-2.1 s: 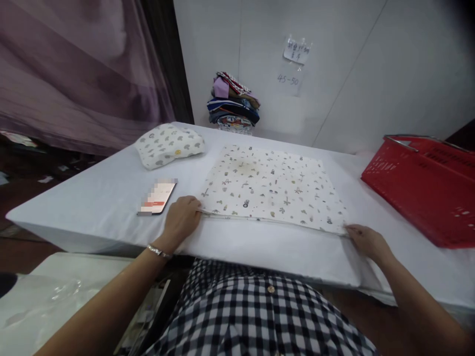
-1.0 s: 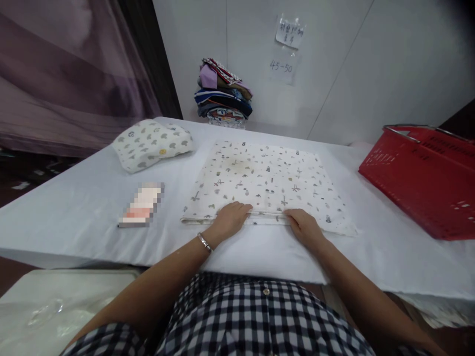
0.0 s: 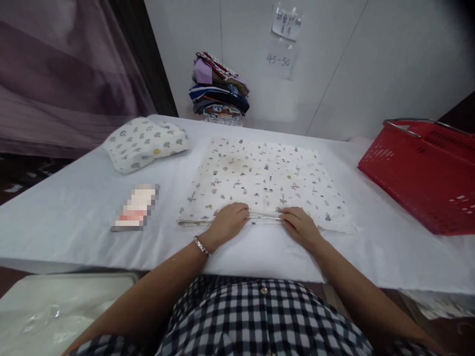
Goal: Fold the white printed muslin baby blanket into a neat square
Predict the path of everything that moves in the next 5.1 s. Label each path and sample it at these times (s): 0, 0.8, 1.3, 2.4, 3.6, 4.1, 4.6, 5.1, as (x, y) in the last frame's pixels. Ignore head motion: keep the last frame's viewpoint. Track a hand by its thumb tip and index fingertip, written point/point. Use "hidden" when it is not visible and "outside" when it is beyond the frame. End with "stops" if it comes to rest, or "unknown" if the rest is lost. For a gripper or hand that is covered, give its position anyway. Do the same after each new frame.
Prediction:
left hand: (248, 218)/(248, 218) (242, 213)/(247, 216) (245, 222)/(248, 219) (250, 225)/(248, 218) (249, 220)/(252, 219) (255, 222)/(257, 224) (253, 217)/(255, 220) (253, 216)/(254, 220)

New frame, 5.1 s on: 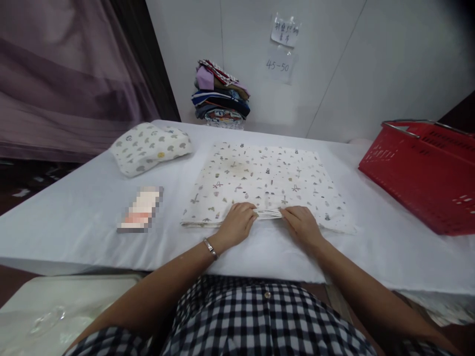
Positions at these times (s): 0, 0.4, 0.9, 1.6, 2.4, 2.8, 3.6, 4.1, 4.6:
left hand: (255, 217)/(256, 220) (259, 229)/(256, 227) (258, 223)/(257, 224) (253, 225)/(251, 228) (218, 227)/(219, 229) (192, 229)/(197, 227) (178, 226)/(185, 219) (174, 226)/(177, 222) (175, 228)/(180, 224)
right hand: (284, 219)/(277, 213) (285, 221)/(279, 217) (279, 225)/(276, 218) (278, 225)/(273, 221) (275, 228)/(272, 224) (275, 227)/(271, 223) (274, 229)/(270, 224) (274, 232)/(270, 227) (273, 231)/(268, 227)

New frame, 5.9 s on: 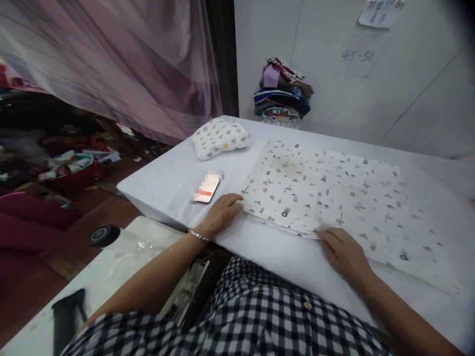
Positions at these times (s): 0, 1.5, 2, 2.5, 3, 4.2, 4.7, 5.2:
white printed muslin baby blanket: (332, 194) (329, 193) (324, 190) (317, 187) (308, 181) stops
left hand: (237, 209)/(242, 211) (232, 210)/(236, 207) (262, 223)/(266, 213) (311, 227)/(311, 230) stops
right hand: (322, 240)/(317, 234) (322, 240)/(316, 233) (322, 237)/(315, 232) (321, 234)/(318, 230) (412, 265)/(398, 250) (449, 276)/(448, 283) (445, 270)/(451, 278) (442, 267)/(452, 270)

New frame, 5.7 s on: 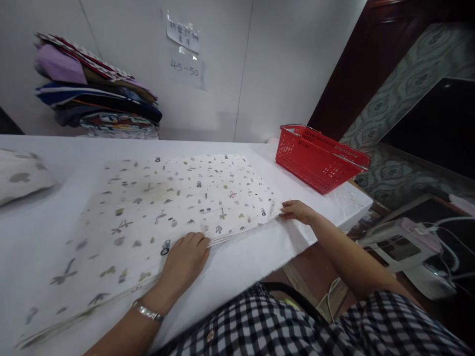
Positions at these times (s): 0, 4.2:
white printed muslin baby blanket: (178, 203) (188, 214)
left hand: (205, 247)/(207, 248) (41, 265)/(32, 275)
right hand: (279, 211)/(279, 209) (229, 165)/(229, 159)

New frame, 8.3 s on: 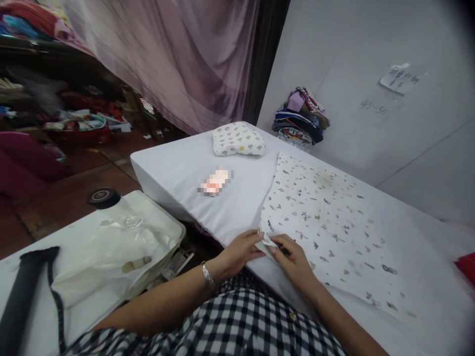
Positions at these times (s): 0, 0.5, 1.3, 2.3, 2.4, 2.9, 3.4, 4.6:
left hand: (265, 233)/(269, 235) (267, 236)/(270, 237) (273, 244)/(275, 238) (268, 243)/(270, 239) (268, 243)/(271, 240) (270, 246)/(274, 239) (264, 240)/(271, 237) (259, 232)/(262, 246)
right hand: (273, 248)/(268, 245) (273, 248)/(270, 243) (274, 246)/(268, 248) (287, 250)/(284, 249) (276, 253)/(272, 255) (268, 252)/(263, 243) (266, 247)/(263, 247) (267, 247)/(266, 252)

